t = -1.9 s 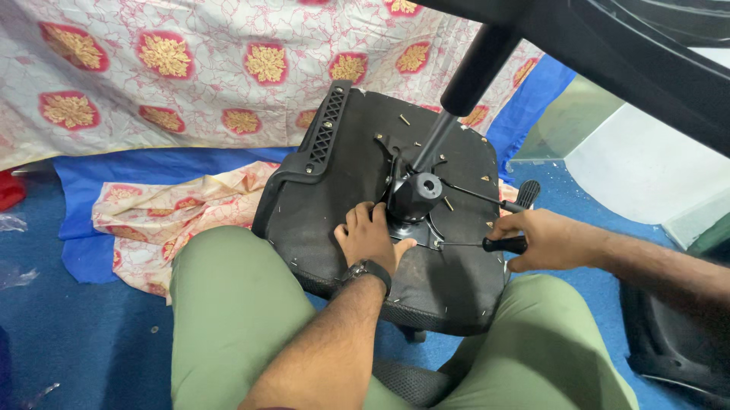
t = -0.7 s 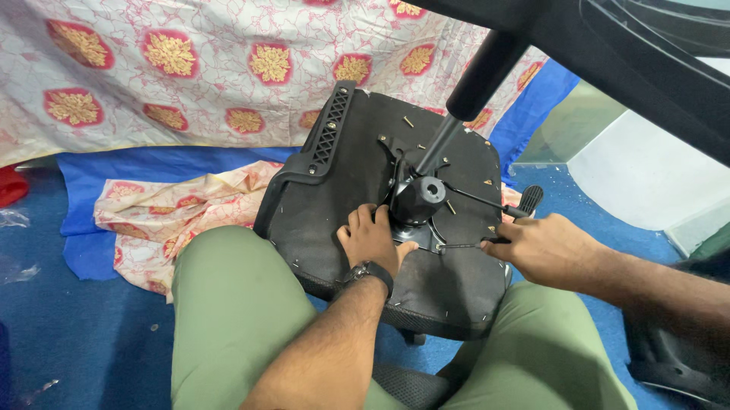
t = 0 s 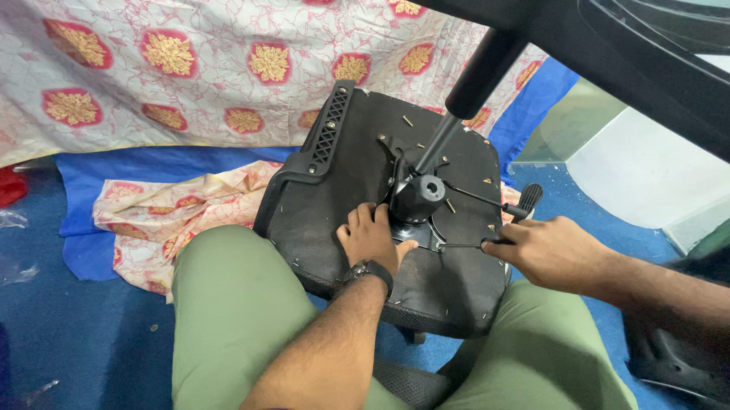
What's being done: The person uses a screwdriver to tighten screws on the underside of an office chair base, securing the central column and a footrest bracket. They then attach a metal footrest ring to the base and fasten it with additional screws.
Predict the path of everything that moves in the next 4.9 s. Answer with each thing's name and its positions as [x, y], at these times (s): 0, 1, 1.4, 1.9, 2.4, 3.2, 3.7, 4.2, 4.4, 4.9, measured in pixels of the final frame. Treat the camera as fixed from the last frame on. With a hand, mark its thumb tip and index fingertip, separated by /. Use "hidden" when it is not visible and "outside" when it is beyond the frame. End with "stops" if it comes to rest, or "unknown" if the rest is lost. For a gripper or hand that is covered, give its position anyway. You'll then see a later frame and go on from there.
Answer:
right hand: [516, 258]/[484, 243] [495, 257]/[486, 247] [509, 257]/[483, 242] [498, 255]/[483, 242] [520, 255]/[483, 239] [514, 244]/[483, 235] [499, 254]/[499, 245] [502, 253]/[489, 239] [495, 251]/[495, 242] [508, 251]/[489, 235]

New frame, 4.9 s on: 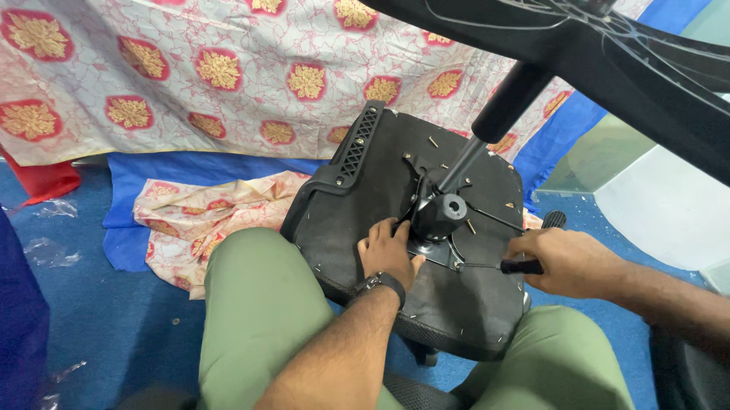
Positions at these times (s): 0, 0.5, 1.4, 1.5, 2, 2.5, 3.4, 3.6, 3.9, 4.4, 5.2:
black-handled screwdriver: [508, 266] [509, 265] [508, 265] [507, 268] [509, 265] [526, 279] [454, 311] [461, 315] [511, 322] [537, 330] [553, 248]
black office chair seat with column and base: [417, 222] [417, 222] [417, 222] [417, 222] [417, 222] [418, 223] [425, 225] [436, 230] [438, 156] stops
left hand: [422, 258]/[405, 221] [422, 260]/[405, 222] [424, 261]/[405, 218] [426, 262]/[405, 218] [427, 264]/[405, 218] [441, 290]/[403, 221] [382, 243]/[360, 213] [407, 249]/[405, 246] [474, 301]/[471, 298] [500, 328]/[496, 323] [512, 274]/[505, 265]
right hand: [526, 278]/[508, 260] [517, 264]/[529, 270] [519, 274]/[520, 259] [523, 290]/[515, 261] [521, 273]/[528, 276] [526, 294]/[526, 292] [447, 333]/[449, 327] [453, 342]/[457, 333] [488, 334]/[508, 346] [513, 331]/[523, 343] [540, 254]/[529, 242]

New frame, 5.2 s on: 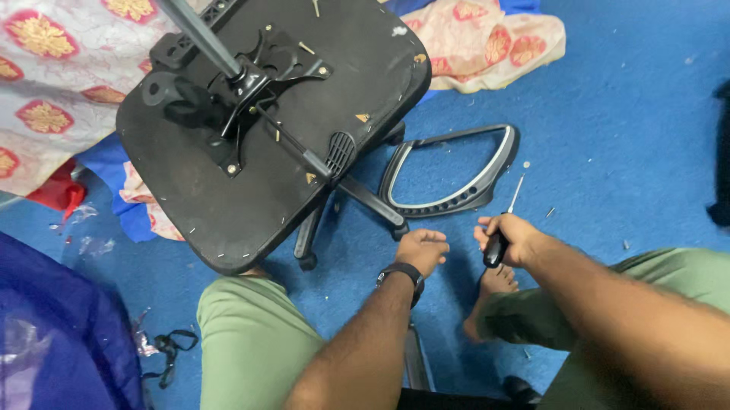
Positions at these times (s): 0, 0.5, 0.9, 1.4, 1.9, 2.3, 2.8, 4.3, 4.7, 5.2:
black-handled screwdriver: [502, 228] [537, 192] [557, 148] [569, 127] [600, 87] [590, 139] [522, 246] [489, 274] [509, 233] [516, 230]
black and silver loop armrest: [449, 172] [449, 172] [449, 172] [543, 66] [557, 58] [559, 87] [474, 203] [475, 230] [448, 235] [460, 242]
left hand: [446, 248]/[443, 240] [479, 207]/[476, 199] [489, 206]/[486, 198] [486, 205]/[482, 198] [485, 212]/[482, 204] [462, 220]/[459, 214] [424, 242]/[384, 237] [448, 265]/[434, 255] [394, 298]/[384, 285] [416, 287]/[384, 283]
right hand: [488, 233]/[480, 222] [521, 180]/[520, 184] [550, 123]/[554, 138] [561, 100]/[560, 108] [567, 80]/[573, 77] [566, 129]/[572, 124] [506, 238]/[502, 235] [474, 265]/[476, 266] [496, 231]/[506, 214] [504, 204]/[506, 208]

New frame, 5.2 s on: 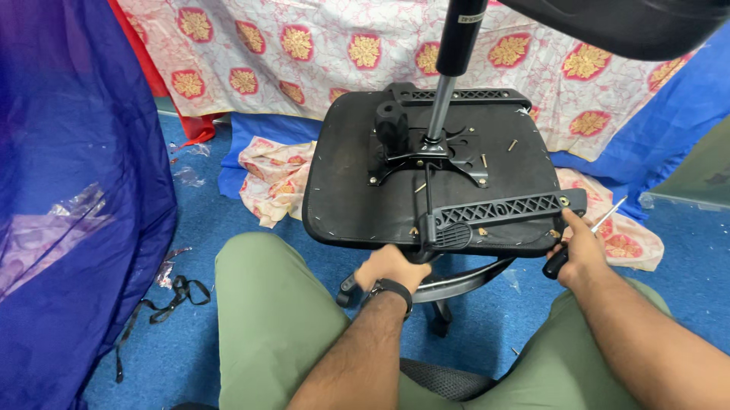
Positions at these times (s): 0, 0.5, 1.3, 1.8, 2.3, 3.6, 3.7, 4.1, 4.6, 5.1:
black-handled screwdriver: [578, 241] [579, 235] [586, 236] [595, 246] [582, 256] [514, 237] [515, 240] [453, 295] [454, 282] [463, 265]
black and silver loop armrest: [496, 239] [499, 237] [487, 241] [492, 250] [481, 256] [490, 242] [489, 241] [488, 238] stops
brass screw: [421, 188] [421, 188] [421, 188] [421, 188] [421, 188] [429, 189] [430, 192] [424, 205] [420, 211] [434, 220]
left hand: [429, 269]/[402, 262] [420, 272]/[414, 214] [411, 256]/[412, 211] [416, 250]/[408, 215] [426, 250]/[416, 202] [428, 197]/[422, 192] [428, 195]/[425, 195] [418, 208]/[423, 195] [422, 215]/[426, 210] [436, 220]/[436, 212]
right hand: [566, 208]/[570, 215] [557, 211]/[585, 209] [578, 208]/[578, 217] [579, 221]/[577, 229] [564, 230]/[565, 236] [499, 236]/[500, 226] [496, 240]/[498, 235] [436, 269]/[444, 269] [430, 265]/[442, 263] [422, 266]/[449, 264]

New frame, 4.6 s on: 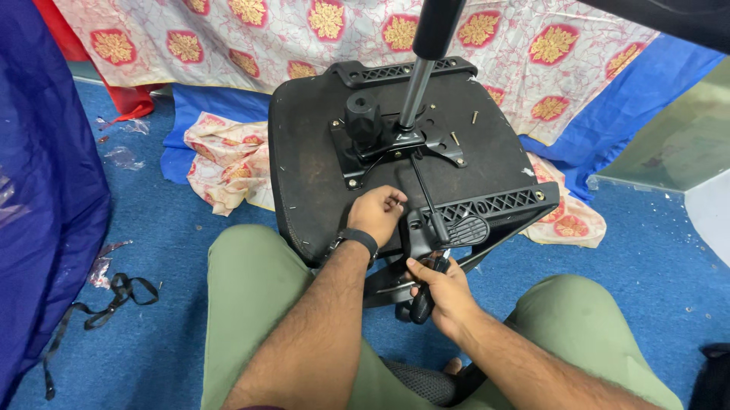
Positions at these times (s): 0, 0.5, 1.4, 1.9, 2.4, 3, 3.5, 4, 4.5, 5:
black-handled screwdriver: [435, 276] [444, 258] [445, 258] [446, 258] [444, 257] [479, 251] [489, 228] [482, 202] [466, 198] [457, 195]
brass screw: [399, 203] [415, 214] hidden hidden hidden hidden hidden hidden hidden hidden
left hand: [400, 206]/[404, 201] [416, 212]/[414, 203] [418, 225]/[422, 209] [418, 225]/[427, 209] [416, 228]/[424, 188] [420, 227]/[418, 217] [428, 233]/[416, 220] [423, 225]/[416, 216] stops
right hand: [409, 259]/[422, 257] [402, 262]/[430, 257] [401, 263]/[428, 255] [401, 263]/[420, 256] [400, 265]/[422, 253] [456, 253]/[468, 234] [491, 249]/[486, 218] [487, 204]/[513, 167] [473, 197]/[496, 151] [475, 185]/[495, 153]

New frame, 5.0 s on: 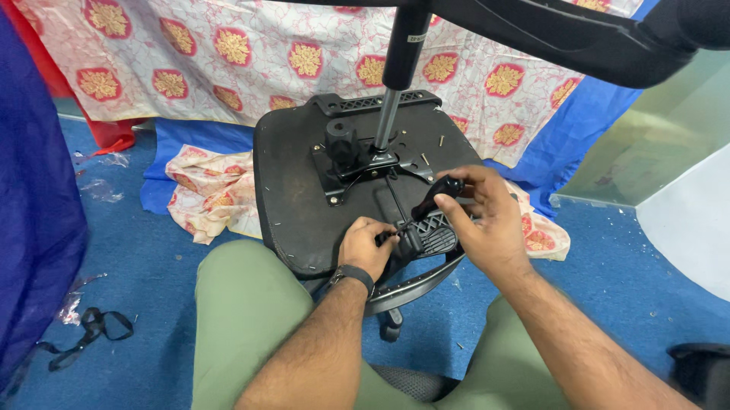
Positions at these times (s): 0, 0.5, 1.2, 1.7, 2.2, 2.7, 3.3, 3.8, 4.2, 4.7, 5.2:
right hand: [439, 199]/[454, 171] [432, 207]/[438, 176] [428, 206]/[433, 179] [417, 201]/[436, 189] [425, 198]/[433, 180] [418, 201]/[433, 184] [426, 204]/[431, 179] [414, 199]/[435, 182] [417, 200]/[439, 186] [416, 199]/[438, 181] [422, 199]/[434, 182]

